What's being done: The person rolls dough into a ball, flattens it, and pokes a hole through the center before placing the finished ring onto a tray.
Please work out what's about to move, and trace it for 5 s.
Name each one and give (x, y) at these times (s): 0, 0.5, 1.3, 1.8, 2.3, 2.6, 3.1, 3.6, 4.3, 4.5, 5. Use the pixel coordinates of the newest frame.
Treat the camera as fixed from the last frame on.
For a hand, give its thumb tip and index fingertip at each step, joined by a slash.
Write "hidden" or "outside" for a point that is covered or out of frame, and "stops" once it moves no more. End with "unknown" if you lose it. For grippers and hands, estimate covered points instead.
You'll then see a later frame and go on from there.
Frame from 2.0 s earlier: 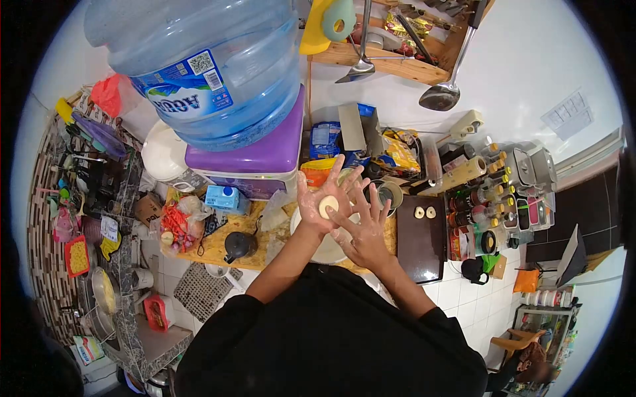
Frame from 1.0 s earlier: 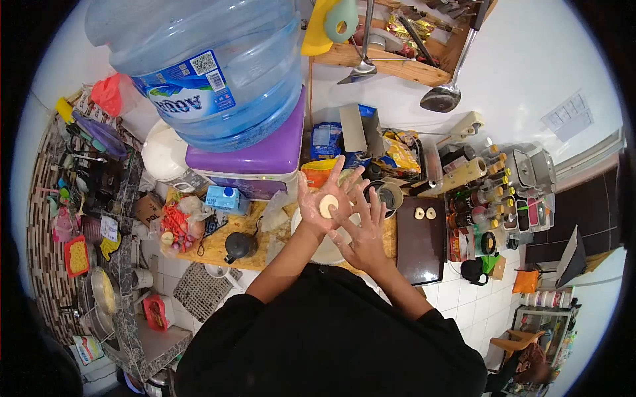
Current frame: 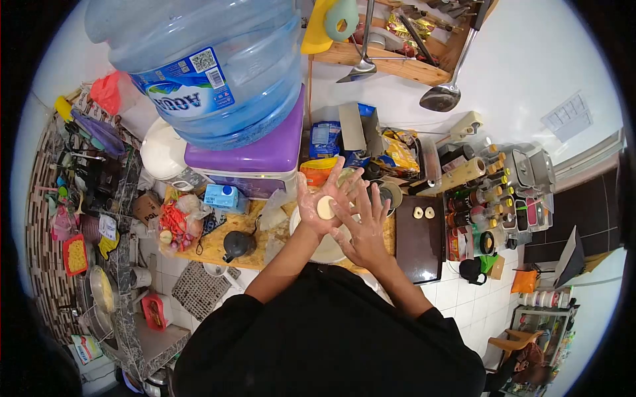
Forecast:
right hand: (330, 229)/(334, 202) (332, 229)/(330, 210) (340, 233)/(337, 215) (336, 225)/(335, 200) (325, 231)/(325, 206) (320, 236)/(318, 210) (326, 238)/(324, 216) (339, 229)/(335, 210) (337, 229)/(339, 205) (334, 229)/(333, 203) (326, 234)/(328, 209)

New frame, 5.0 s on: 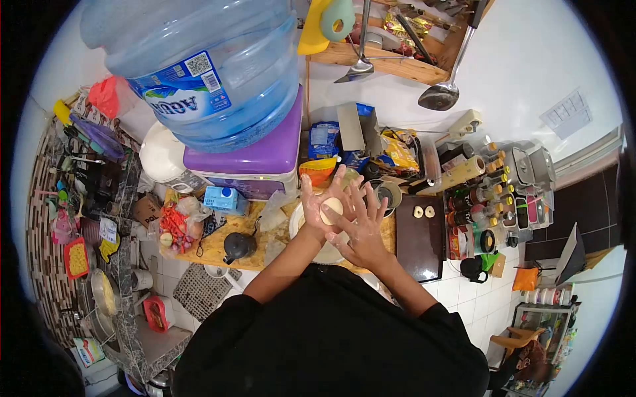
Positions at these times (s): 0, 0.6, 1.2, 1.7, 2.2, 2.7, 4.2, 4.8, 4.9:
right hand: (325, 235)/(327, 210) (334, 235)/(332, 214) (336, 229)/(338, 202) (327, 231)/(328, 204) (325, 234)/(323, 209) (329, 238)/(327, 213) (325, 232)/(329, 200) (327, 223)/(328, 194) (330, 221)/(331, 195)

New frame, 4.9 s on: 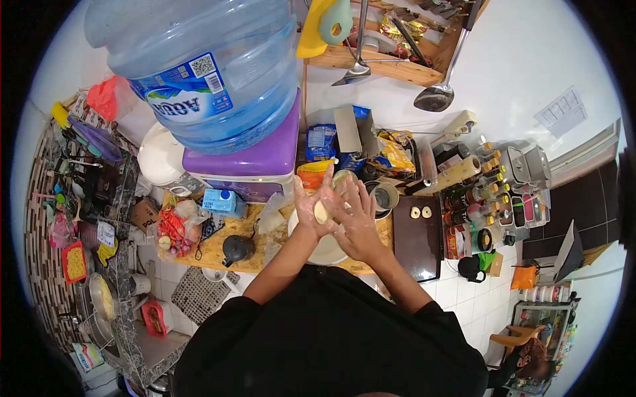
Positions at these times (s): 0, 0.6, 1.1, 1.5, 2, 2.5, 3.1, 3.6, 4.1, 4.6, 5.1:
pale round dough piece: (322, 211) (324, 211) (326, 215) (325, 213) (324, 212) (335, 210) (332, 209) (329, 208) (329, 210) (337, 197) (333, 200)
left hand: (293, 174)/(334, 161) (289, 174)/(332, 161) (290, 174)/(334, 161) (290, 175)/(334, 161) (293, 174)/(337, 161) (300, 172)/(345, 161) (306, 173)/(349, 165) (305, 172)/(350, 163) (304, 172)/(342, 165) (333, 199)/(330, 185) (331, 203)/(324, 180)
right hand: (329, 222)/(330, 196) (331, 224)/(331, 209) (321, 237)/(332, 214) (318, 239)/(330, 207) (316, 240)/(330, 206) (338, 216)/(337, 206) (337, 216)/(336, 209) (338, 215)/(337, 203) (333, 210)/(333, 197) (344, 197)/(343, 191) (340, 197)/(340, 188)

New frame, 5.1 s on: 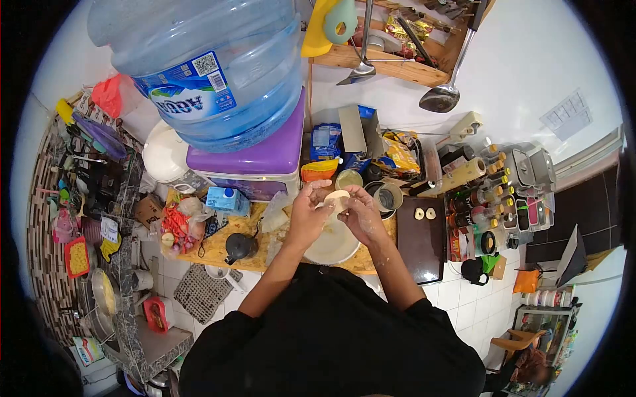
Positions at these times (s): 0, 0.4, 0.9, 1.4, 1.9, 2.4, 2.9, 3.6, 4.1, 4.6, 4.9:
pale round dough piece: (337, 199) (336, 198) (337, 196) (337, 194) (338, 190) (342, 193) (343, 193) (340, 188) stops
left hand: (335, 203)/(328, 180) (337, 202)/(329, 180) (338, 201)/(328, 175) (337, 200)/(326, 174) (335, 192)/(323, 171) (336, 194)/(339, 190) (338, 198)/(339, 190) (330, 189)/(334, 184) (331, 189)/(335, 181) (338, 193)/(341, 188) (337, 195)/(337, 188)
right hand: (343, 197)/(344, 188) (344, 196)/(346, 186) (345, 196)/(345, 184) (346, 195)/(346, 183) (341, 193)/(347, 177) (345, 198)/(347, 176) stops

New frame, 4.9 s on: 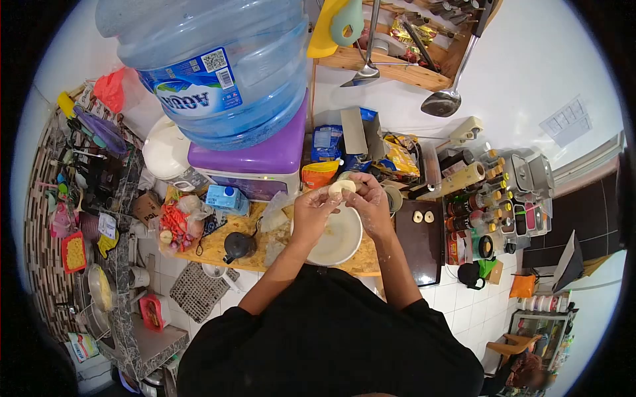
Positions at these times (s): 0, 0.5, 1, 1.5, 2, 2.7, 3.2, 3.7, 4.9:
pale round dough piece: (342, 189) (343, 190) (342, 190) (340, 188) (339, 189) (341, 191) (339, 191) (341, 191) (319, 212)
left hand: (338, 196)/(339, 189) (335, 194)/(337, 187) (329, 186)/(339, 181) (336, 192)/(337, 185) (329, 189)/(338, 180) (330, 191)/(339, 182) (330, 190)/(337, 183) (322, 180)/(336, 180) (288, 173)/(330, 160)
right hand: (346, 190)/(349, 173) (348, 192)/(351, 178) (346, 189)/(351, 178) (343, 190)/(349, 178) (344, 189)/(350, 178) (351, 188)/(353, 175) (344, 195)/(344, 178) (351, 191)/(349, 177) (323, 225)/(323, 199)

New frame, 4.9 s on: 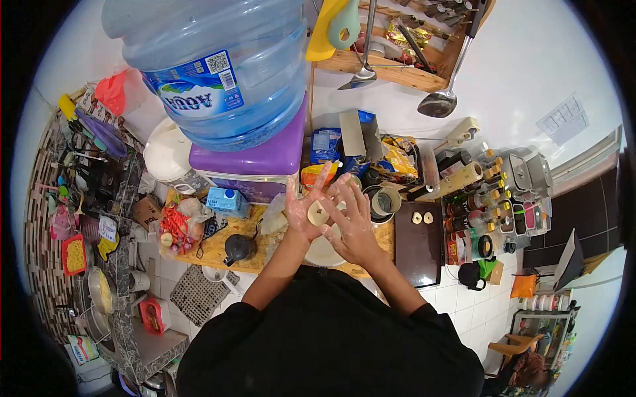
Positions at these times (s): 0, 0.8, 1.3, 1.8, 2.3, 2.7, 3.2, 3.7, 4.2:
pale round dough piece: (318, 212) (313, 209) (317, 213) (334, 199) (331, 199) (333, 198) (330, 199) (349, 204) (392, 209)
left hand: (287, 175)/(329, 161) (277, 176)/(317, 158) (279, 179)/(317, 159) (331, 201)/(324, 180) (325, 198)/(320, 178) (328, 199)/(324, 179) (325, 201)/(326, 190) (342, 201)/(342, 188) (388, 207)/(386, 196)
right hand: (323, 225)/(322, 199) (316, 242)/(312, 219) (327, 215)/(329, 210) (343, 200)/(344, 189) (340, 199)/(336, 184) (342, 197)/(338, 184) (340, 195)/(337, 192) (358, 204)/(355, 203) (402, 206)/(401, 203)

